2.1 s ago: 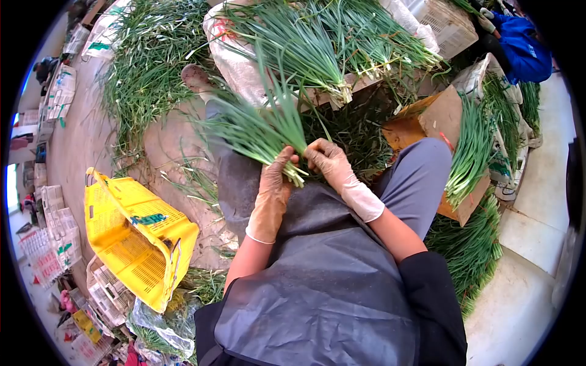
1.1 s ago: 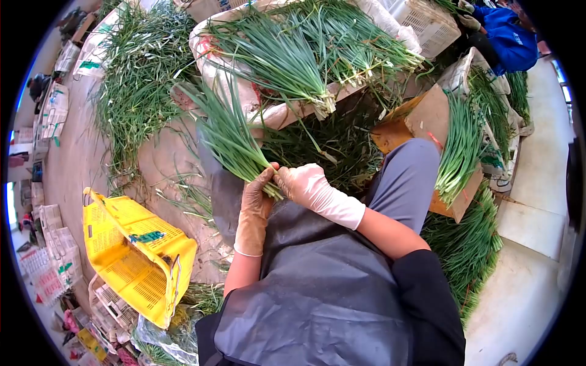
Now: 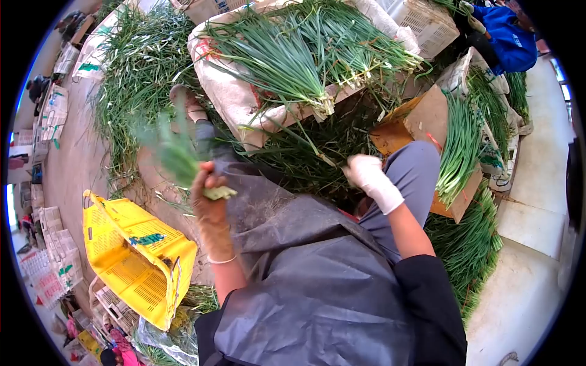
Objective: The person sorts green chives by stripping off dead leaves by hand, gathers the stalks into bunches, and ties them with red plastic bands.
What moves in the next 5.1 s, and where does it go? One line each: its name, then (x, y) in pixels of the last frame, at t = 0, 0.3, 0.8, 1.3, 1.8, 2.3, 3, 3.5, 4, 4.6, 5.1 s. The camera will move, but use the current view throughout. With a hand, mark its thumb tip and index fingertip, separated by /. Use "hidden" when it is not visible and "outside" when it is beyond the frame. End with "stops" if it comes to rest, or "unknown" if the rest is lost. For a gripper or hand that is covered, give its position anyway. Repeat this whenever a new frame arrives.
large bunch of green chives: (181, 160) (167, 157) (229, 142) (208, 138) (246, 149) (169, 158) (188, 149) (238, 148) (210, 154) (167, 160) (209, 164)
left hand: (200, 173)/(204, 161) (203, 162)/(205, 145) (267, 157)/(263, 154) (255, 151)/(253, 147) (273, 167)/(282, 163) (211, 155)/(217, 145) (220, 161)/(221, 155) (271, 159)/(272, 154) (246, 158)/(245, 152) (214, 166)/(206, 165) (240, 168)/(242, 166)
right hand: (344, 168)/(352, 167) (303, 97)/(313, 98) (311, 197)/(320, 193) (313, 106)/(319, 106) (288, 174)/(288, 172) (311, 106)/(323, 103) (300, 92)/(308, 92) (285, 173)/(293, 155) (297, 150)/(293, 150) (287, 136)/(290, 139) (300, 169)/(307, 169)

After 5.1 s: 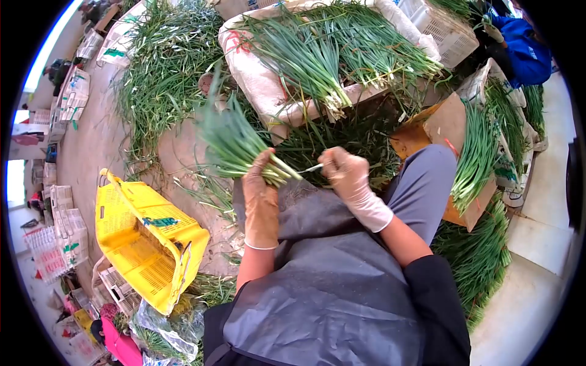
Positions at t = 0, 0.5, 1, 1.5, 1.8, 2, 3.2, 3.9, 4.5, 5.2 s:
large bunch of green chives: (236, 146) (297, 99) (488, 78) (526, 133) (486, 162) (487, 166) (471, 166) (471, 166) (481, 155) (478, 153)
red plastic band: (451, 147) (451, 147) (451, 147) (451, 147) (451, 147) (451, 147) (451, 145) (453, 150) (477, 166) (472, 155)
left hand: (266, 153)/(267, 152) (343, 183)/(338, 153) (479, 133)/(482, 115) (530, 145)/(519, 137) (485, 185)/(479, 156) (482, 184)/(481, 154) (447, 142)/(449, 138) (441, 143)/(442, 139) (477, 167)/(475, 166) (472, 154)/(472, 151)
right hand: (324, 158)/(330, 160) (325, 159)/(351, 112) (473, 134)/(502, 127) (515, 154)/(528, 155) (464, 181)/(478, 186) (476, 196)/(483, 198) (480, 203)/(484, 199) (484, 194)/(484, 195) (490, 168)/(490, 166) (478, 162)/(481, 151)

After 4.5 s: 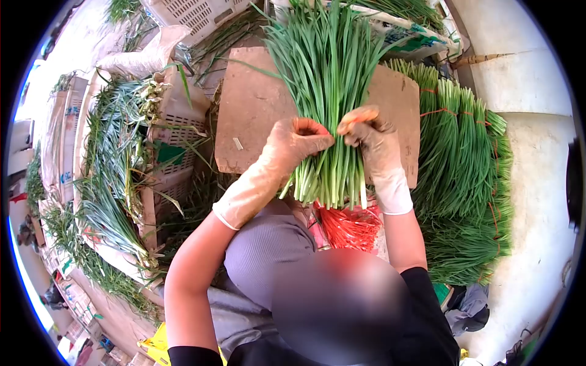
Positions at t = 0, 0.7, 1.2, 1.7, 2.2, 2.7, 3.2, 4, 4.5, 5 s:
large bunch of green chives: (330, 101) (322, 102) (325, 100) (328, 99) (329, 110) (322, 102) (333, 104) (333, 37) (333, 58) (349, 102)
red plastic band: (331, 134) (307, 127) (311, 125) (319, 124) (327, 124) (316, 118) (335, 121) (337, 105) (311, 120) (283, 118)
left hand: (329, 141)/(326, 138) (302, 130)/(298, 123) (310, 132)/(304, 115) (342, 128)/(338, 122) (322, 173)/(312, 167) (256, 182)/(253, 180) (209, 229)/(204, 220) (367, 108)/(350, 50) (367, 79)/(341, 45) (292, 167)/(279, 114)
right hand: (354, 122)/(352, 116) (320, 134)/(313, 107) (314, 130)/(310, 99) (339, 132)/(338, 120) (362, 124)/(349, 121) (342, 122)/(339, 117) (375, 139)/(373, 129) (390, 123)/(384, 107) (359, 137)/(349, 134) (290, 163)/(296, 161)

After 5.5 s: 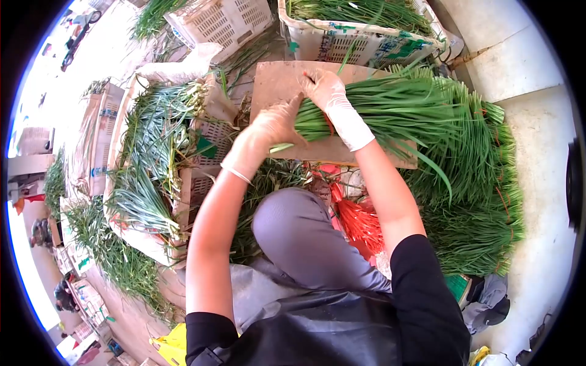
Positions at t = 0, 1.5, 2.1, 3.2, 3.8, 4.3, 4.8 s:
large bunch of green chives: (375, 108) (373, 105) (477, 145) (445, 154) stops
red plastic band: (329, 122) hidden (463, 120) (437, 102) (437, 102) hidden hidden
red plastic band: hidden hidden hidden hidden (410, 200) (368, 119) (333, 141)
left hand: (302, 142)/(298, 93) (328, 135)/(322, 103) (332, 143)/(349, 102) (197, 271)/(193, 267) (182, 281)/(182, 277) (156, 289)/(156, 287) (165, 286)/(165, 279)
right hand: (301, 75)/(301, 71) (334, 160)/(335, 132) (481, 155)/(506, 135) (363, 197)/(362, 190) (420, 203)/(422, 206) (340, 110)/(340, 102) (162, 234)/(168, 228)

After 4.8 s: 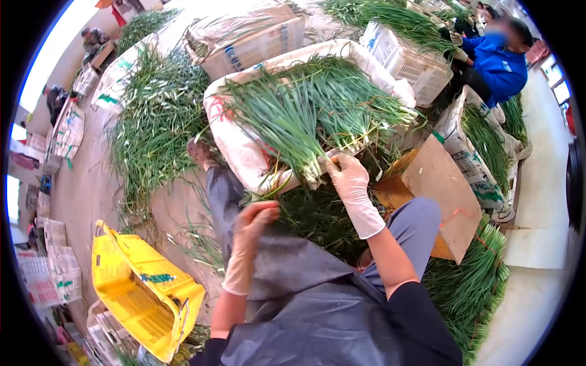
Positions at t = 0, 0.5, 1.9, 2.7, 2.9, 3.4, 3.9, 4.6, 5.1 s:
small bunch of green chives: (302, 151) (272, 197) (259, 195) (190, 201) (233, 196) (265, 202) (207, 197) (271, 190) (255, 200)
left hand: (266, 205)/(269, 200) (302, 217)/(307, 215) (270, 207)/(281, 198) (207, 203)/(215, 197) (254, 197)/(264, 194) (276, 211)/(283, 208) (217, 203)/(228, 198) (287, 202)/(289, 206) (271, 209)/(276, 202)
right hand: (324, 165)/(329, 166) (305, 224)/(302, 221) (284, 221)/(286, 216) (326, 174)/(331, 166) (321, 162)/(325, 161) (308, 222)/(309, 225) (298, 193)/(305, 194) (299, 228)/(307, 227) (331, 224)/(337, 224)

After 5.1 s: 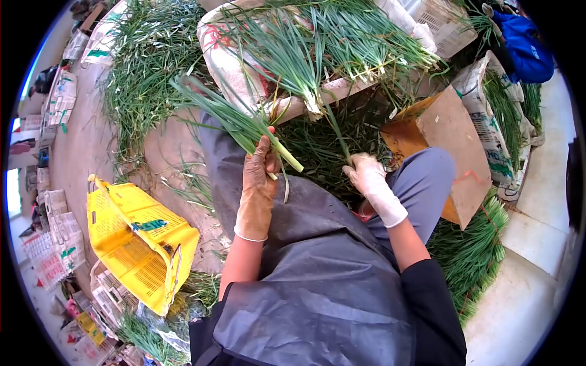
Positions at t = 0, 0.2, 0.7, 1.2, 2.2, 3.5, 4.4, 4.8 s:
small bunch of green chives: (247, 128) (270, 112) (265, 122) (265, 126) (258, 115) (256, 126) (238, 140) (225, 119)
left hand: (266, 137)/(272, 130) (292, 132)/(298, 125) (286, 139)/(294, 136) (292, 145)/(295, 146) (286, 127)/(290, 128) (282, 140)/(281, 134) (269, 144)/(266, 139) (252, 135)/(256, 127)
right hand: (336, 160)/(342, 162) (312, 152)/(305, 157) (302, 145)/(294, 151) (300, 153)/(299, 162) (311, 128)/(306, 138) (296, 147)/(297, 151) (336, 161)/(335, 161) (282, 153)/(286, 147)

